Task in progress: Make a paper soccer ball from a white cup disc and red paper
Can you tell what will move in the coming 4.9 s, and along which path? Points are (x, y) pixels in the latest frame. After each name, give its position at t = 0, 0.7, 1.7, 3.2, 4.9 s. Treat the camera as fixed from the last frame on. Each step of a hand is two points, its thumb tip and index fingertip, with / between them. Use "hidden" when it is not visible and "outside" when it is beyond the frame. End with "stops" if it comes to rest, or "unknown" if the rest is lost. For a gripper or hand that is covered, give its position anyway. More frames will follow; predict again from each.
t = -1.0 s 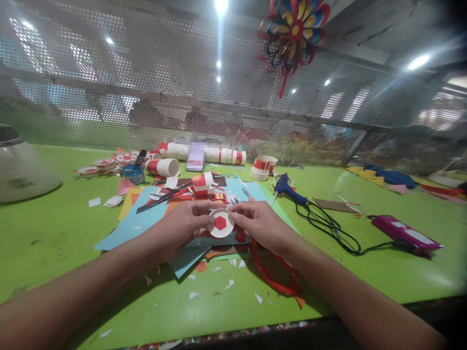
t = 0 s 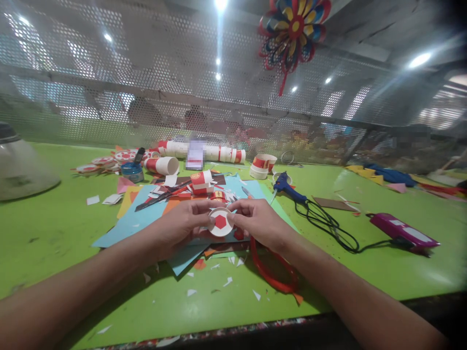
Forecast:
blue hot glue gun: (287, 189) (287, 189) (287, 189) hidden (301, 163)
left hand: (225, 222)/(230, 206) (228, 222)/(230, 209) (227, 223)/(230, 210) (226, 231)/(225, 208) (220, 228)/(219, 209)
right hand: (228, 217)/(224, 219) (225, 227)/(222, 222) (223, 224)/(223, 221) (267, 178)/(265, 183) (295, 169)/(302, 167)

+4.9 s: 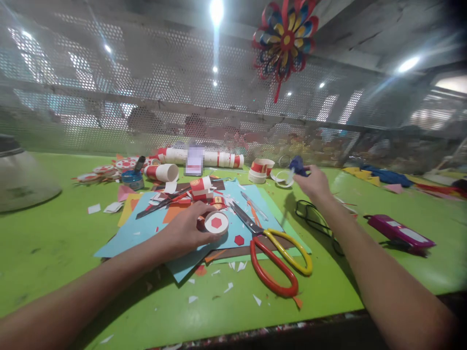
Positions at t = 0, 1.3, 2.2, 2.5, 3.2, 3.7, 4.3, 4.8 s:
white cup disc with red hexagon: (216, 223) (213, 226) (213, 229) stops
blue hot glue gun: (298, 167) (247, 218) (292, 176) (289, 180) (283, 189) (287, 186) stops
left hand: (220, 234)/(218, 215) (215, 239)/(215, 221) (213, 240)/(215, 223) (212, 242)/(216, 219) (218, 242)/(217, 225) (215, 245)/(217, 229) (217, 243)/(220, 219) (215, 245)/(221, 220)
right hand: (292, 173)/(299, 171) (250, 233)/(267, 241) (282, 181)/(286, 187) unknown

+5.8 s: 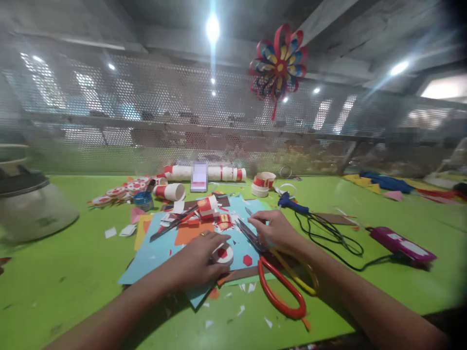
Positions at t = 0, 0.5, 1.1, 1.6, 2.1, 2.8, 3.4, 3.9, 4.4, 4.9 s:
white cup disc with red hexagon: (223, 254) (223, 246) (201, 230) (206, 238) (208, 247) (216, 244) (211, 240) (215, 241) (215, 248) (214, 247)
clear silver pen: (250, 213) (250, 213) (250, 213) (250, 213) (250, 213) (250, 213) (250, 213) (260, 217) (278, 203) (257, 228)
left hand: (227, 264)/(232, 239) (224, 256)/(231, 227) (206, 238)/(208, 212) (208, 245)/(210, 219) (210, 257)/(216, 228) (218, 254)/(224, 231) (214, 250)/(218, 224) (217, 250)/(217, 223) (219, 259)/(219, 225) (216, 257)/(219, 227)
right hand: (250, 218)/(249, 227) (249, 204)/(247, 209) (259, 204)/(266, 220) (272, 202)/(274, 208) (233, 189)/(226, 182) (267, 250)/(267, 245) (274, 248)/(272, 245) (259, 218)/(255, 216) (273, 199)/(266, 196) (260, 223)/(246, 224)

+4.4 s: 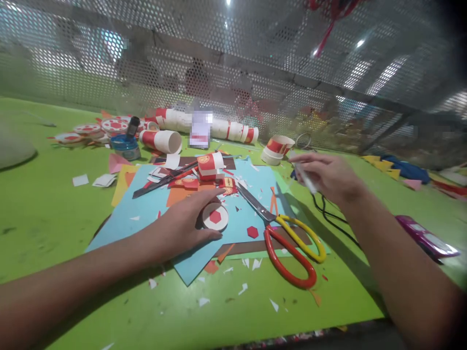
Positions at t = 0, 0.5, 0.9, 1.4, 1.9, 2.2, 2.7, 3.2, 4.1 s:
white cup disc with red hexagon: (215, 217) (214, 216) (216, 222) (219, 223) (224, 226) (230, 234) (236, 232) (231, 232) (226, 232)
clear silver pen: (304, 175) (296, 205) (292, 197) (297, 231) (290, 242) (285, 238) (292, 234) (302, 232) (293, 252)
left hand: (219, 230)/(223, 191) (215, 229)/(222, 193) (217, 236)/(221, 197) (220, 238)/(225, 197) (227, 243)/(230, 191) (228, 252)/(235, 190) (238, 247)/(243, 215) (231, 249)/(240, 227) (234, 246)/(233, 229)
right hand: (299, 169)/(289, 164) (311, 203)/(276, 199) (272, 203)/(267, 208) (252, 229)/(252, 234) (244, 235)/(237, 233) (244, 228)/(244, 216) (248, 227)/(248, 217) (259, 214)/(254, 210) (244, 249)/(239, 248)

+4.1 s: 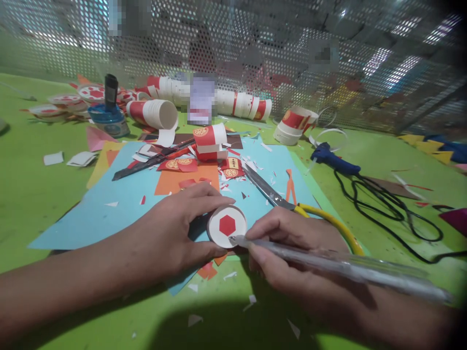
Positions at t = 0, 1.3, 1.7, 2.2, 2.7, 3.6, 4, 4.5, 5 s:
clear silver pen: (336, 266) (334, 267) (334, 267) (338, 268) (337, 270) (338, 269) (335, 265) (331, 260) (322, 247)
right hand: (252, 251)/(245, 249) (251, 246)/(244, 251) (251, 246)/(243, 249) (251, 247)/(246, 253) (254, 252)/(247, 257) (256, 254)/(250, 259) stops

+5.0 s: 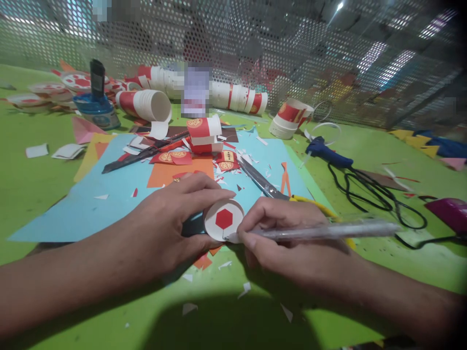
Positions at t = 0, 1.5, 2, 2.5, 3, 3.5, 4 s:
white cup disc with red hexagon: (224, 219) (223, 210) (230, 213) (221, 208) (219, 222) stops
clear silver pen: (314, 233) (320, 228) (327, 216) (320, 232) (318, 210) (311, 225) (306, 228)
left hand: (226, 231)/(237, 212) (230, 233)/(239, 199) (229, 237)/(241, 193) (227, 230)/(229, 185) (219, 248)/(228, 211) (213, 240)/(226, 210) (219, 243)/(225, 209)
right hand: (245, 242)/(245, 246) (245, 216)/(249, 198) (249, 214)/(254, 195) (248, 213)/(250, 203) (252, 208)/(238, 225) (237, 230)/(236, 234) (240, 233)/(240, 238)

